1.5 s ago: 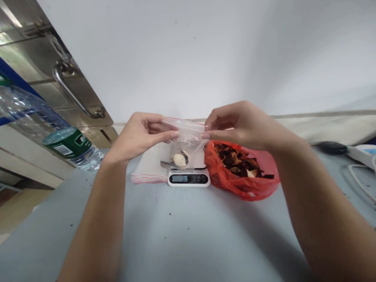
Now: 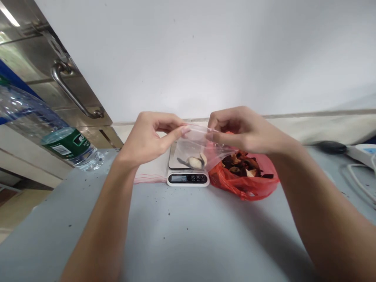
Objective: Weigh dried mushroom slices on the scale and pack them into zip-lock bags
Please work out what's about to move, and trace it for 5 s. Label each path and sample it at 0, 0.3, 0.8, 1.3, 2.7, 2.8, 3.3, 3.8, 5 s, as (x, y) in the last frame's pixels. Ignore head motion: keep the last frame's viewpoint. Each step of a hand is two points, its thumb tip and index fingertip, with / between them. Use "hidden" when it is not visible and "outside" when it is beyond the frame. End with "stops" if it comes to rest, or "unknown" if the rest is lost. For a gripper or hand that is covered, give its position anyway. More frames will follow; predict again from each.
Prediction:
clear zip-lock bag with mushroom slices: (195, 150) (203, 154) (188, 148) (202, 146) hidden hidden hidden hidden hidden
left hand: (192, 128)/(190, 138) (195, 132)/(196, 140) (179, 126)/(180, 138) (204, 119)/(214, 126) (220, 159)/(219, 170) (215, 161)/(219, 164) (224, 172)/(219, 178) (223, 171)/(224, 167) (206, 163)/(210, 154)

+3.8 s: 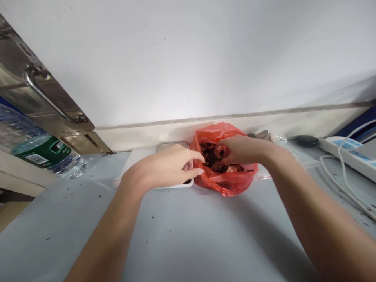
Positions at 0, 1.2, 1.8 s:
left hand: (201, 172)/(205, 168) (183, 165)/(190, 156) (180, 164)/(189, 155)
right hand: (225, 165)/(225, 162) (230, 161)/(216, 162) unknown

